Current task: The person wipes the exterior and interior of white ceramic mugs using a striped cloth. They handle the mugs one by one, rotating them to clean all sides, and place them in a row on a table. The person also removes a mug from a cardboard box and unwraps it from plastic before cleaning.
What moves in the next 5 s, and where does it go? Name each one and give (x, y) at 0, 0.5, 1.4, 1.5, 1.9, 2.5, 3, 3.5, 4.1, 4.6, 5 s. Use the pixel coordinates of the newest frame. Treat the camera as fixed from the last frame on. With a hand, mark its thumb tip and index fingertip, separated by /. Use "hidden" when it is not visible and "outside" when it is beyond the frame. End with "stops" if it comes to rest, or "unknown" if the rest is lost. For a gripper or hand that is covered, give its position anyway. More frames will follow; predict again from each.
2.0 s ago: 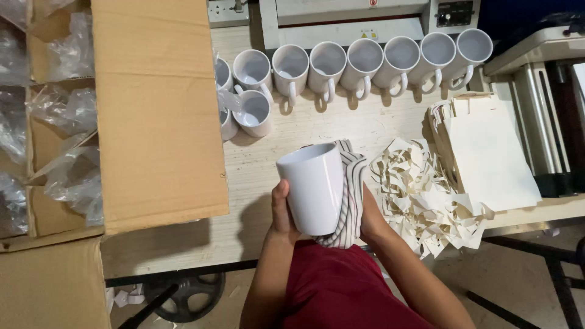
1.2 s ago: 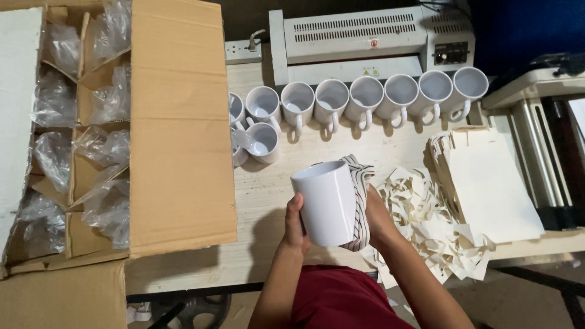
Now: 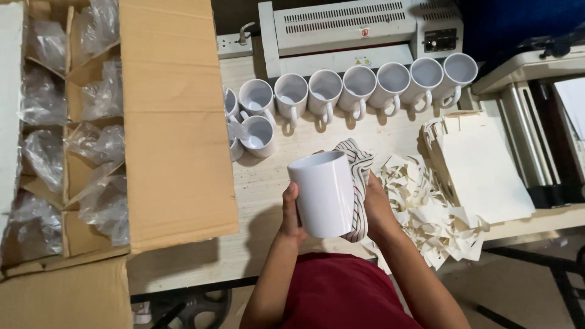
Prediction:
white ceramic mug: (322, 195) (349, 191) (348, 194) (344, 194) (356, 204) (352, 207) (348, 200) (343, 192) (347, 190) (356, 191) (341, 181)
striped cloth: (359, 187) (383, 183) (383, 187) (380, 188) (385, 193) (380, 196) (371, 196) (366, 197) (368, 198) (381, 189) (378, 191)
left hand: (292, 185)/(320, 159) (325, 189)/(340, 155) (324, 192)/(333, 174) (317, 188)/(336, 175) (333, 192)/(349, 178) (328, 193)/(349, 181) (327, 191)/(337, 172) (319, 182)/(331, 166) (327, 184)/(329, 169) (348, 191)/(331, 167) (329, 182)/(329, 163)
right hand: (352, 177)/(343, 163) (386, 164)/(370, 155) (385, 184)/(377, 174) (379, 192)/(374, 175) (377, 184)/(367, 161) (373, 207)/(377, 162) (360, 205)/(370, 162) (356, 209)/(364, 168) (362, 203)/(367, 167) (376, 168)/(365, 160) (361, 213)/(371, 182)

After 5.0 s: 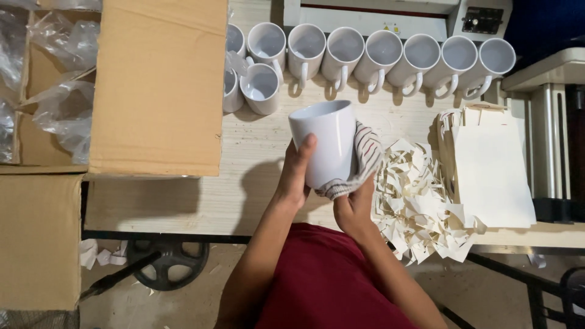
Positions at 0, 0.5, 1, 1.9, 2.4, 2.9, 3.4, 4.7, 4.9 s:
white ceramic mug: (324, 143) (322, 133) (314, 131) (323, 168) (314, 168) (311, 159) (312, 161) (308, 158) (314, 163)
striped cloth: (362, 163) (345, 177) (336, 172) (358, 164) (353, 170) (353, 172) (356, 174) (357, 172) (363, 171)
left hand: (310, 140)/(317, 124) (303, 128)/(331, 129) (284, 125)/(320, 124) (302, 158)/(318, 153) (317, 166)/(310, 143) (291, 150)/(312, 145) (284, 148)/(320, 152) (287, 150)/(309, 144) (298, 157)/(301, 145)
right hand: (340, 183)/(357, 152) (306, 197)/(317, 167) (308, 200)/(317, 165) (350, 152)/(343, 139) (355, 156)/(346, 147) (348, 172)/(344, 162) (353, 171)/(348, 160) (350, 172)/(347, 165) (361, 167)/(355, 162)

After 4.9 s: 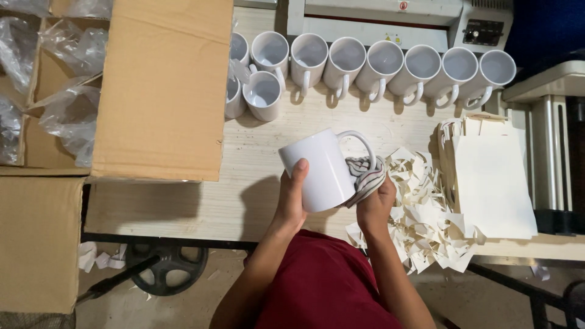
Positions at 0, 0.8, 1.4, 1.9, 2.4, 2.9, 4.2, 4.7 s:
white ceramic mug: (318, 170) (320, 182) (334, 172) (333, 165) (319, 169) (305, 163) (321, 198) (322, 196)
striped cloth: (367, 179) (359, 161) (372, 163) (381, 138) (368, 163) (365, 172) (386, 196) (375, 189)
left hand: (302, 164)/(305, 152) (331, 195)/(308, 156) (352, 192)/(317, 142) (353, 195)/(313, 137) (334, 196)/(296, 141) (274, 160)/(295, 146) (289, 191)/(318, 160) (317, 221)/(316, 160)
right hand: (365, 175)/(359, 170) (356, 178)/(358, 156) (357, 170)/(354, 163) (371, 160)/(372, 141) (362, 161)/(356, 156) (360, 178)/(361, 172) (335, 215)/(361, 167) (361, 192)/(364, 171)

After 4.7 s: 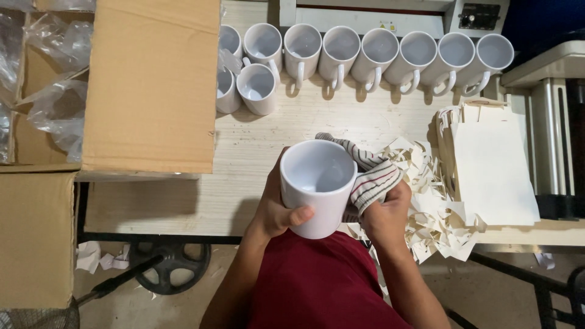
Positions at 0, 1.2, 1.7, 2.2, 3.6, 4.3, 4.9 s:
white ceramic mug: (317, 187) (321, 192) (310, 206) (310, 208) (322, 193) (315, 181) (318, 181)
striped cloth: (371, 179) (366, 163) (359, 166) (351, 163) (356, 183) (352, 175) (362, 177)
left hand: (312, 212)/(311, 152) (320, 209)/(314, 158) (283, 184)/(320, 182) (291, 181)/(324, 185) (299, 169)/(323, 182) (295, 177)/(326, 177) (278, 168)/(334, 170)
right hand: (357, 182)/(360, 162) (366, 161)/(361, 149) (349, 184)/(346, 171) (350, 200)/(346, 178) (358, 164)/(349, 177) (341, 182)/(346, 150) (355, 170)/(344, 154)

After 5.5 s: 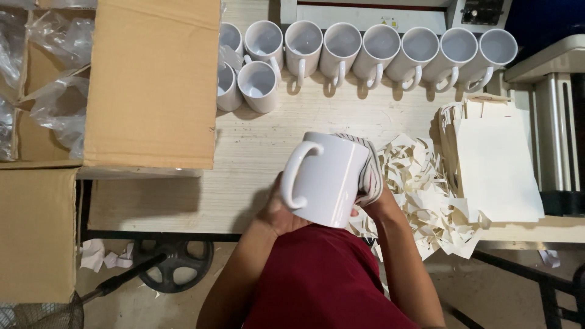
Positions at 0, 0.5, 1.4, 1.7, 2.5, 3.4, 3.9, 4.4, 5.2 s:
white ceramic mug: (327, 180) (348, 178) (316, 157) (335, 173) (345, 205) (317, 192) (325, 188) (321, 180) (313, 132)
striped cloth: (368, 170) (383, 164) (350, 168) (370, 183) (336, 158) (373, 172) (356, 176) (346, 214) (329, 140)
left hand: (287, 163)/(340, 167) (347, 188)/(304, 164) (278, 158)/(285, 135) (298, 172)/(298, 138) (285, 159)/(315, 156) (279, 161)/(298, 161) (302, 171)/(302, 168) (287, 143)/(297, 147) (283, 135)/(294, 130)
right hand: (352, 170)/(348, 158) (387, 160)/(356, 148) (337, 173)/(327, 172) (352, 155)/(331, 151) (349, 213)/(345, 203) (362, 185)/(371, 168) (349, 182)/(345, 182) (339, 203)/(338, 188) (292, 155)/(316, 122)

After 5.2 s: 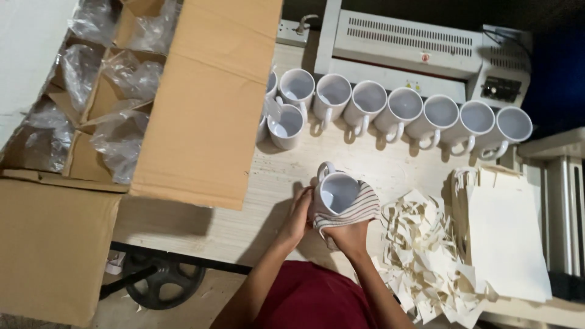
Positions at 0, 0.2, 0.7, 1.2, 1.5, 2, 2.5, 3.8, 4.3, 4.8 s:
white ceramic mug: (337, 195) (323, 168) (314, 143) (317, 135) stops
striped cloth: (355, 209) (341, 179) (334, 152) (336, 147) (338, 150) (339, 151) (348, 161) (336, 153) (334, 152) (334, 149)
left hand: (307, 192)/(316, 186) (308, 172)/(309, 162) (308, 149)/(309, 139) (308, 140)/(298, 143) (314, 140)/(300, 142) (314, 142)/(301, 134) (303, 156)/(292, 150) (285, 137)/(282, 132) (292, 129)/(278, 115) (306, 105)/(306, 89)
right hand: (317, 218)/(343, 189) (305, 187)/(325, 160) (313, 163)/(315, 149) (321, 160)/(319, 150) (321, 160)/(322, 151) (326, 162)/(325, 149) (352, 167)/(355, 156) (312, 159)/(319, 150) (316, 158)/(322, 147) (319, 160)/(323, 146)

